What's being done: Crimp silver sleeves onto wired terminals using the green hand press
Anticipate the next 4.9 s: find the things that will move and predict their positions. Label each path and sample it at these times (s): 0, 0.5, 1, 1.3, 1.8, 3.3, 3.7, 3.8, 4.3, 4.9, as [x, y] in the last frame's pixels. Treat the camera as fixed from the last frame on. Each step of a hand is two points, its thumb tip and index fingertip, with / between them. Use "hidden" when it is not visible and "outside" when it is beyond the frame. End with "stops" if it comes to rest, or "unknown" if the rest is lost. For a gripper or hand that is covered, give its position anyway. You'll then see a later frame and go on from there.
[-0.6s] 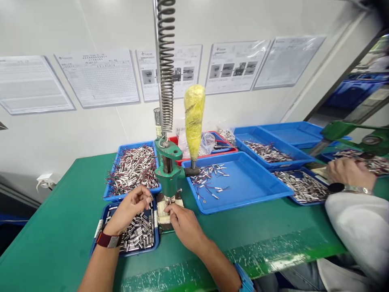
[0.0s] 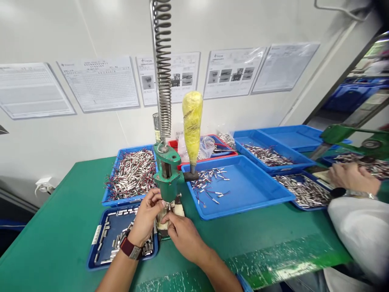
yellow-wrapped press lever: [192, 125] [192, 125] [192, 125] [192, 125] [217, 167] [192, 127] stops
wired terminal: hidden hidden hidden hidden hidden [205, 188] [166, 211] [165, 213] [169, 211] [170, 213]
silver sleeve: hidden hidden hidden hidden hidden hidden [159, 199] [159, 201] [168, 205] [172, 207]
left hand: [166, 201]/[164, 193] [171, 203]/[168, 195] [170, 203]/[167, 198] [170, 206]/[167, 197] [170, 209]/[171, 199] [141, 216]/[144, 218] [157, 197]/[158, 196] [157, 198]/[157, 196] [169, 203]/[168, 193] [170, 208]/[170, 194]
right hand: [172, 228]/[162, 225] [170, 230]/[161, 231] [168, 228]/[162, 233] [175, 219]/[171, 222] [240, 113]/[211, 148] [205, 189]/[204, 188] [173, 213]/[166, 213] [172, 215]/[165, 215] [173, 224]/[164, 222] [210, 133]/[207, 127]

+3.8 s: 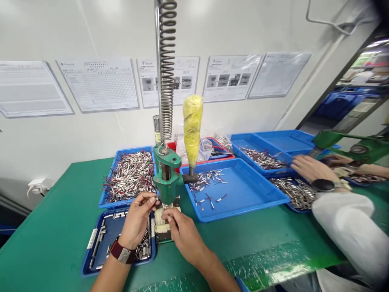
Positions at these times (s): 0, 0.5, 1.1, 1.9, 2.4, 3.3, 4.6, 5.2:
yellow-wrapped press lever: [192, 128] [192, 128] [192, 128] [192, 128] [192, 128] [192, 128] [192, 128] [228, 151]
wired terminal: [163, 213] [167, 211] [169, 213] [171, 211] [136, 186] hidden hidden hidden
silver sleeve: [157, 201] [167, 205] [171, 207] [171, 205] hidden hidden hidden hidden
wired terminal: hidden hidden hidden hidden [215, 184] [163, 215] [167, 214] [167, 215]
silver sleeve: hidden hidden hidden hidden hidden [149, 210] [169, 207] [168, 208]
left hand: [156, 197]/[156, 195] [168, 203]/[167, 193] [169, 208]/[169, 194] [169, 206]/[169, 199] [138, 189]/[140, 185] [150, 207]/[151, 208] [169, 207]/[167, 193] [168, 207]/[169, 199]
right hand: [171, 215]/[164, 215] [171, 224]/[162, 222] [211, 133]/[209, 127] [218, 184]/[216, 184] [215, 185]/[215, 185] [170, 220]/[162, 220] [202, 169]/[196, 166] [249, 127]/[203, 132]

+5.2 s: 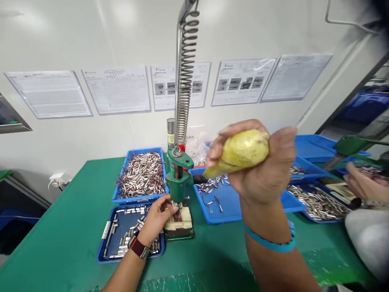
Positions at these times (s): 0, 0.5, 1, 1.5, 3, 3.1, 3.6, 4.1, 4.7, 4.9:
yellow-wrapped press lever: [240, 152] [205, 130] stops
wired terminal: hidden hidden [214, 187] [181, 212] [179, 214] [178, 214] [180, 212] [161, 183] hidden hidden
silver sleeve: hidden hidden hidden [158, 205] [180, 207] [180, 206] [179, 205] hidden hidden hidden
wired terminal: hidden hidden hidden hidden hidden hidden hidden hidden [213, 189] [202, 201]
left hand: [179, 205]/[179, 198] [176, 196]/[176, 191] [142, 215]/[146, 215] [157, 204]/[159, 202] [181, 208]/[178, 193] [181, 208]/[179, 195] [178, 206]/[179, 199] [164, 186]/[161, 179] [147, 214]/[151, 214] [154, 211]/[156, 212]
right hand: [260, 131]/[216, 135] [221, 198]/[217, 197] [216, 188]/[217, 188] [188, 212]/[182, 211] [220, 137]/[214, 134] [219, 99]/[203, 107] [218, 159]/[207, 155] [221, 206]/[226, 205] [221, 187]/[218, 187] [206, 197]/[205, 200]

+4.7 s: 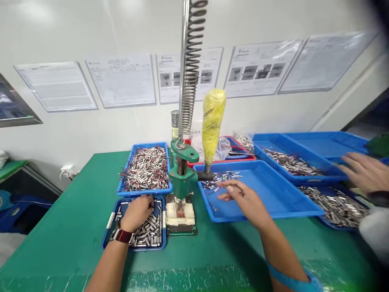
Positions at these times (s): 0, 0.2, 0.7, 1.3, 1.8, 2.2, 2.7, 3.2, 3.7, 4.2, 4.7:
wired terminal: [217, 186] [205, 198] [177, 206] [178, 206] [179, 205] [179, 206] [179, 205] [179, 207] [180, 206] [165, 180] hidden
silver sleeve: hidden hidden [167, 193] [170, 193] [174, 196] [179, 200] [180, 200] [181, 201] [180, 201] hidden hidden
left hand: [149, 207]/[152, 207] [156, 205]/[157, 206] [167, 189]/[166, 190] [168, 191]/[167, 188] [173, 195]/[169, 184] [180, 196]/[178, 185] [180, 198]/[180, 192] [181, 204]/[181, 189] [180, 201]/[182, 194] [168, 180]/[165, 172] unknown
right hand: [226, 185]/[223, 185] [210, 194]/[208, 197] [182, 211]/[174, 211] [183, 217]/[173, 217] [183, 218]/[173, 217] [182, 219]/[173, 217] [180, 222]/[172, 222] [227, 77]/[207, 95] [219, 156]/[212, 150] [211, 198]/[209, 193] [224, 189]/[223, 185]

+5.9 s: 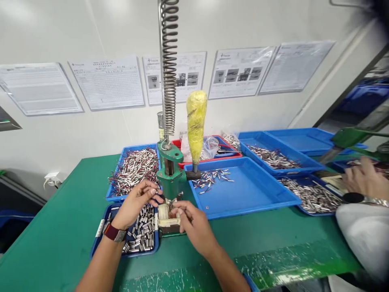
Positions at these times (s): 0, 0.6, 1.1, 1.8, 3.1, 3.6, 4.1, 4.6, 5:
silver sleeve: [159, 192] [163, 196] [168, 200] [173, 204] hidden hidden hidden hidden hidden
wired terminal: hidden hidden hidden hidden hidden hidden [210, 178] [171, 208] [170, 207]
left hand: [156, 191]/[156, 191] [161, 194]/[160, 194] [167, 197]/[166, 192] [174, 204]/[172, 190] unknown
right hand: [179, 209]/[174, 207] [175, 221]/[165, 218] [175, 222]/[164, 219] [205, 166]/[201, 163] [206, 193]/[203, 191] [207, 190]/[204, 186] [211, 182]/[208, 180] [177, 211]/[171, 211] [176, 221]/[165, 221]

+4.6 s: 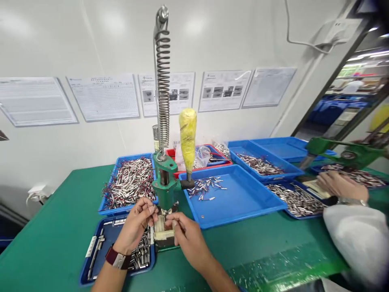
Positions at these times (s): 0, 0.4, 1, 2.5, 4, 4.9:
silver sleeve: [155, 208] [159, 207] [167, 213] [164, 210] hidden hidden
left hand: [155, 206]/[153, 209] [155, 205]/[157, 203] [168, 209]/[167, 201] [162, 201]/[163, 195] [163, 208]/[162, 205] [167, 216]/[167, 201]
right hand: [173, 221]/[166, 222] [171, 233]/[161, 234] [170, 235]/[161, 234] unknown

